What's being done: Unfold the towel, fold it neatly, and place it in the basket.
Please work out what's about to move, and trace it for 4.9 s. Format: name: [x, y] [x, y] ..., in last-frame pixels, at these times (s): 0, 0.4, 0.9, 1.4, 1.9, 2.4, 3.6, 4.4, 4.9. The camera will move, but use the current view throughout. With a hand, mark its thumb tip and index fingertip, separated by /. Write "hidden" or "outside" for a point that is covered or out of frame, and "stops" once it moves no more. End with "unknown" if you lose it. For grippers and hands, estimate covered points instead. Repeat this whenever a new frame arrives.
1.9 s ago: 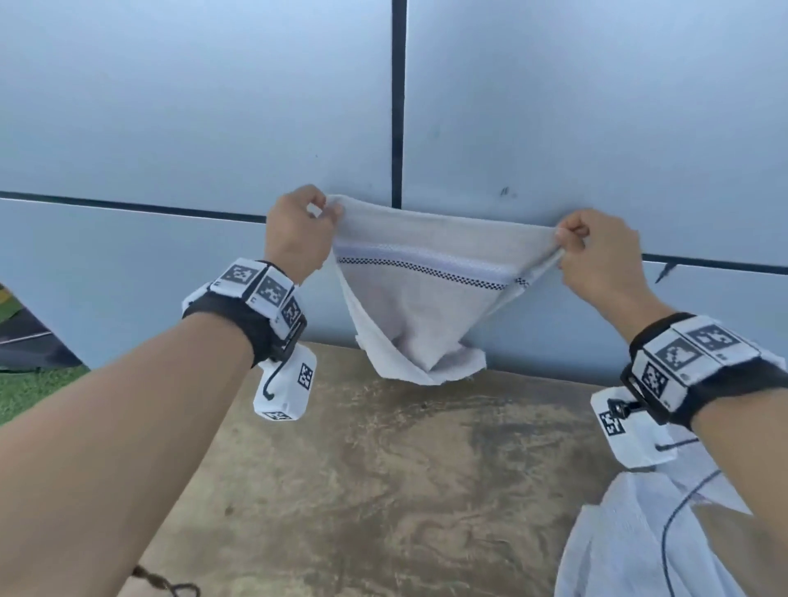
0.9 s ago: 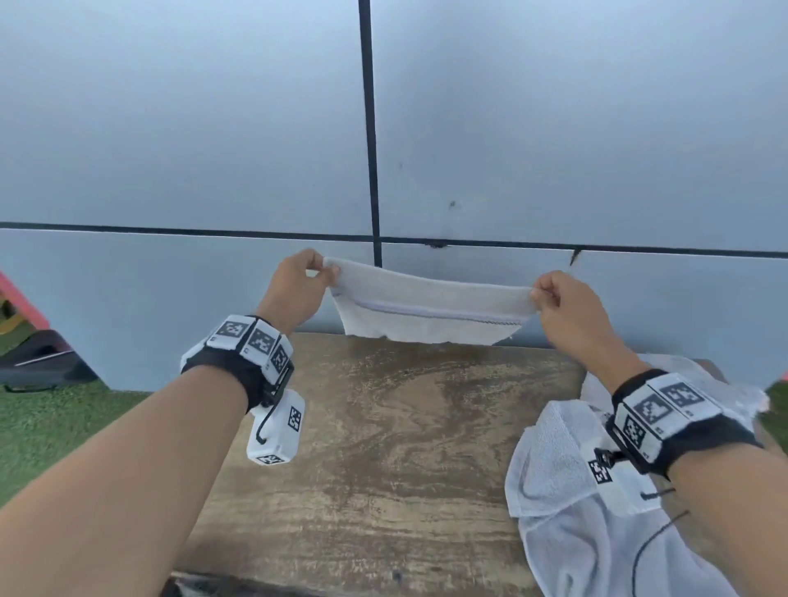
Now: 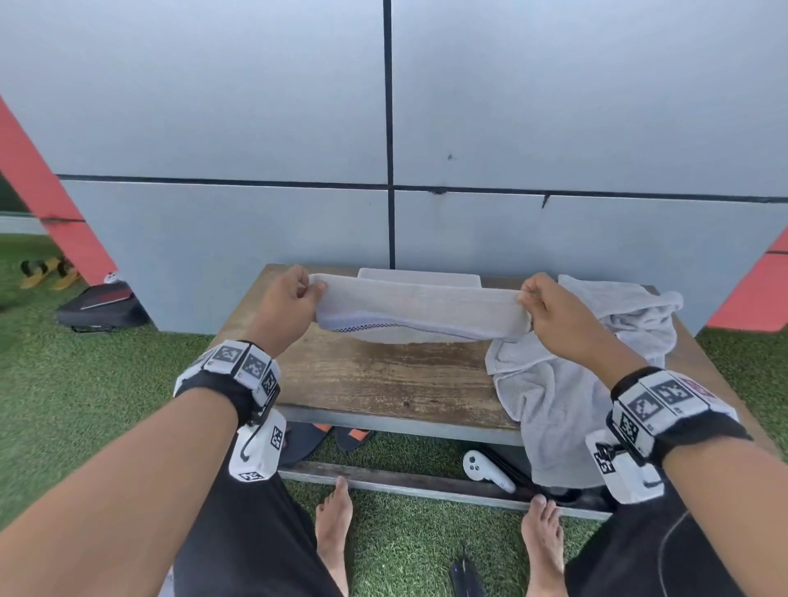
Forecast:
light grey towel with checkered stripe: [421, 309] [413, 340] [410, 344] [414, 333] [414, 341] [413, 341] [412, 325] [411, 311] [408, 228]
left hand: [321, 281]/[308, 297] [315, 294]/[313, 314] [332, 286]/[329, 301] [350, 266]/[347, 271] [357, 279]/[355, 283] [367, 290]/[361, 287] [333, 292]/[340, 291] [323, 259]/[328, 258] [307, 170]/[314, 163]
right hand: [520, 292]/[525, 304] [510, 292]/[513, 303] [487, 284]/[486, 292] [468, 268]/[470, 274] [459, 283]/[463, 282] [461, 291]/[462, 288] [501, 274]/[497, 279] [506, 253]/[500, 255] [514, 162]/[505, 165]

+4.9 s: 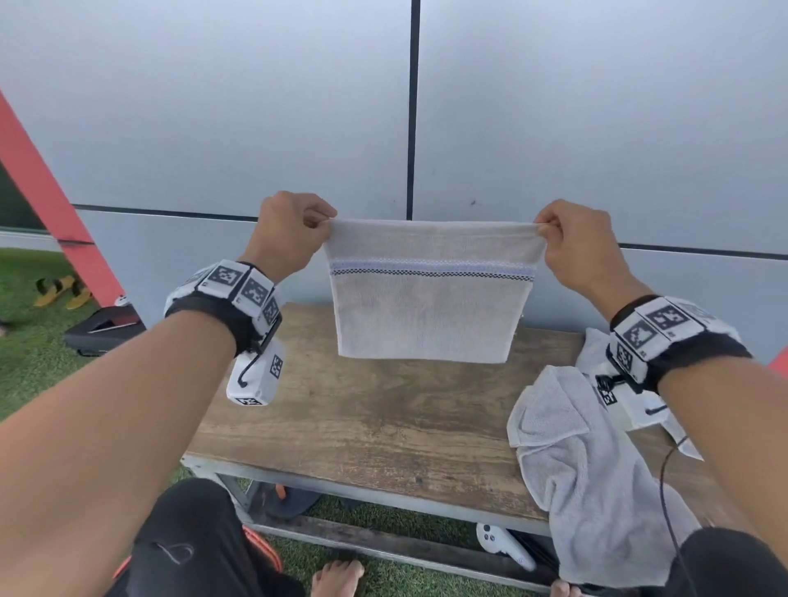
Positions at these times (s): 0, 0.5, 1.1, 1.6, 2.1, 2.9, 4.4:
light grey towel with checkered stripe: [430, 291] [420, 416] [421, 411] [421, 405] [421, 408] [418, 465] [411, 420]
left hand: [323, 226]/[331, 218] [323, 411]/[332, 409] [339, 369]/[346, 369] [346, 368]/[350, 373] [347, 373]/[349, 376] [337, 412]/[334, 417] [334, 439]/[318, 455]
right hand: [550, 225]/[539, 227] [517, 414]/[516, 420] [501, 373]/[497, 381] [491, 371]/[488, 378] [490, 374]/[491, 383] [503, 430]/[495, 428] [496, 439]/[513, 452]

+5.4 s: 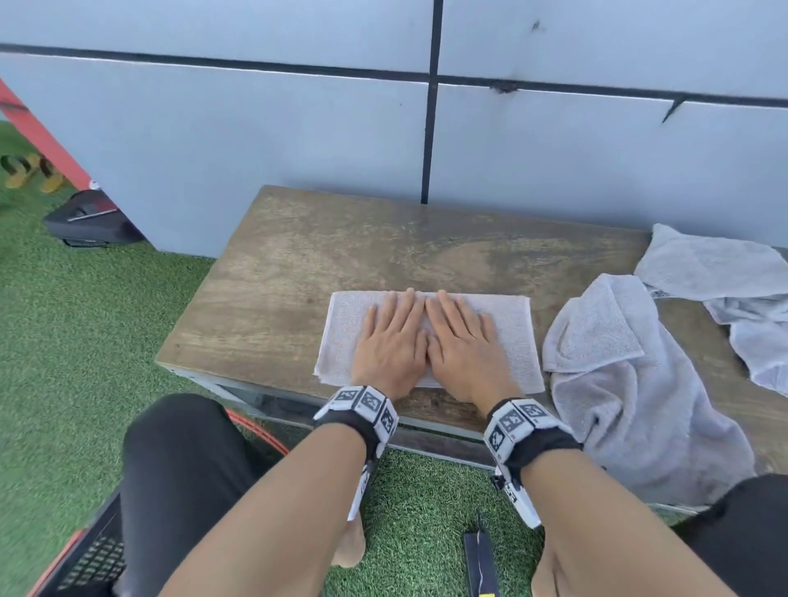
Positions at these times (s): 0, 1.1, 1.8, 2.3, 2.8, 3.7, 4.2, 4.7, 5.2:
light grey towel with checkered stripe: [427, 338] [429, 340] [435, 348] [435, 354] [440, 355] [444, 343] [449, 335] [448, 334] [435, 343]
left hand: [422, 330]/[418, 295] [379, 323]/[366, 292] [383, 375]/[360, 361] [348, 433]/[392, 366] [390, 406]/[394, 402] [412, 302]/[396, 328] [410, 279]/[404, 303] [411, 285]/[398, 285] [409, 328]/[394, 303]
right hand: [432, 333]/[433, 299] [478, 330]/[491, 305] [472, 389]/[473, 332] [476, 445]/[461, 369] [459, 433]/[459, 376] [480, 321]/[485, 350] [487, 305]/[491, 340] [485, 310]/[503, 295] [463, 329]/[470, 338]

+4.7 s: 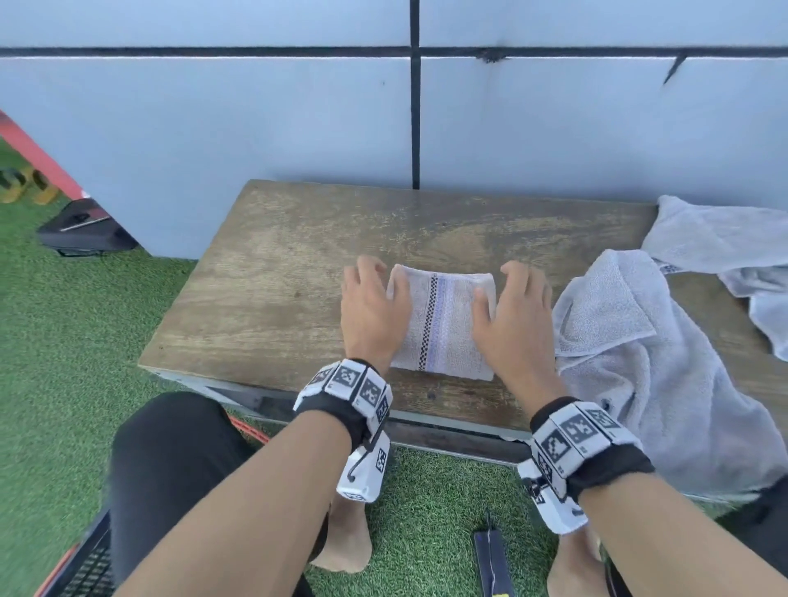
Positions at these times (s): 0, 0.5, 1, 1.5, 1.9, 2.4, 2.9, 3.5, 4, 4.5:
light grey towel with checkered stripe: [442, 321] [429, 334] [425, 332] [430, 356] [264, 377] outside [109, 525] [162, 577] [151, 576] outside
left hand: [400, 271]/[387, 272] [401, 317]/[384, 291] [415, 335]/[364, 309] [413, 354]/[415, 356] [266, 339]/[271, 300] outside [88, 546]/[53, 552] outside/[141, 596] [125, 571]/[115, 579] [13, 444]/[21, 450]
right hand: [481, 293]/[499, 276] [457, 314]/[466, 324] [448, 337]/[458, 299] [451, 362]/[477, 323] [354, 323]/[353, 302] [45, 360]/[55, 320] [137, 506]/[127, 482] [171, 556]/[161, 544] [150, 512]/[145, 511] [121, 406]/[120, 415]

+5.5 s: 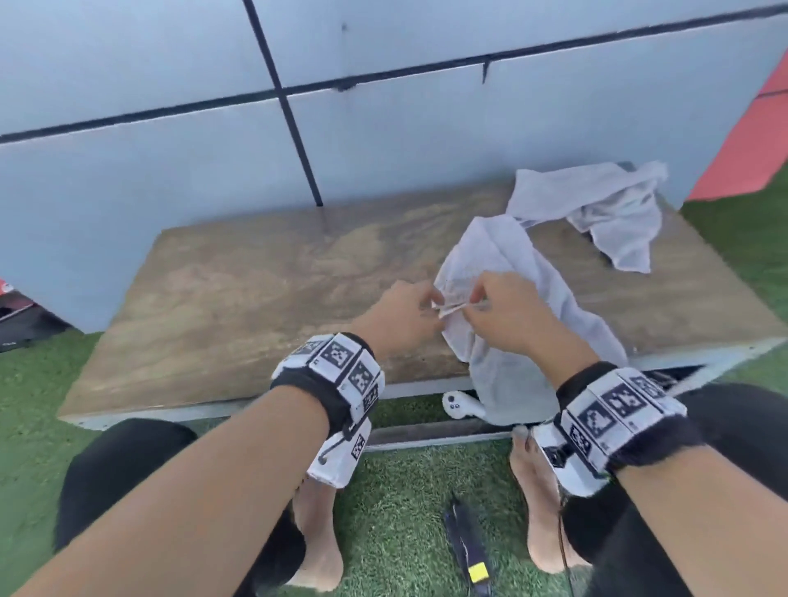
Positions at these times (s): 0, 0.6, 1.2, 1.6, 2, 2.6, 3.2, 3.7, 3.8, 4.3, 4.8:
light grey towel with checkered stripe: [517, 314] [522, 305] [453, 333] [399, 339] [387, 333] [379, 339] [392, 339] [397, 325] [399, 325] [412, 331] [398, 347]
left hand: [443, 321]/[440, 305] [461, 307]/[456, 284] [374, 307]/[372, 319] [330, 320]/[321, 327] [331, 323]/[309, 337] [331, 249]/[327, 290] [389, 244]/[388, 273] [326, 243]/[320, 266] [333, 251]/[326, 273] [371, 258]/[360, 284] [366, 314]/[357, 307]
right hand: [467, 306]/[470, 307] [484, 313]/[510, 297] [428, 300]/[423, 284] [423, 329]/[435, 321] [393, 265]/[385, 262] [353, 310]/[360, 289] [385, 284]/[389, 231] [450, 320]/[461, 298] [443, 325]/[455, 297] [397, 279]/[412, 283] [372, 296]/[370, 292]

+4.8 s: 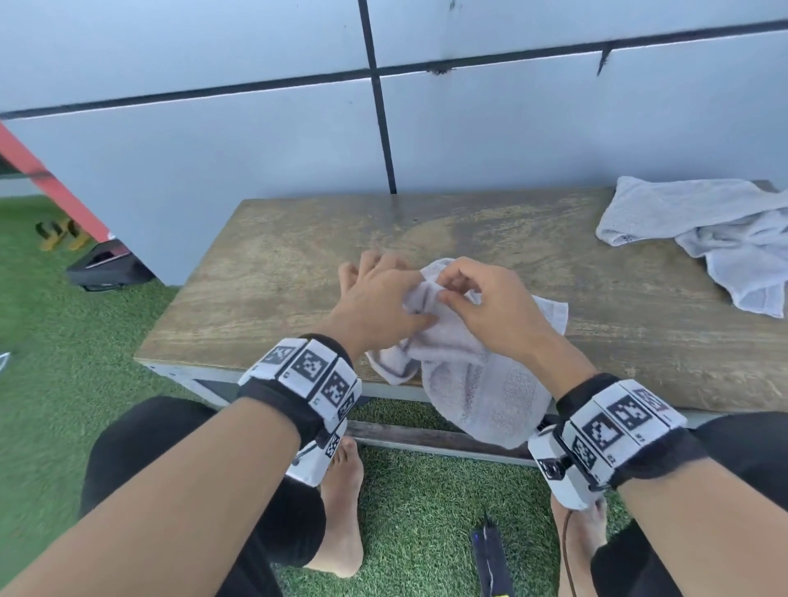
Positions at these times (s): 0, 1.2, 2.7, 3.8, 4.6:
light grey towel with checkered stripe: [470, 357] [468, 353] [413, 327] [449, 64] [434, 136]
left hand: [431, 312]/[421, 303] [501, 285]/[504, 298] [381, 329]/[372, 339] outside [330, 126]/[324, 143]
right hand: [440, 294]/[438, 289] [530, 297]/[512, 269] [449, 325]/[454, 341] outside [549, 111]/[553, 136]

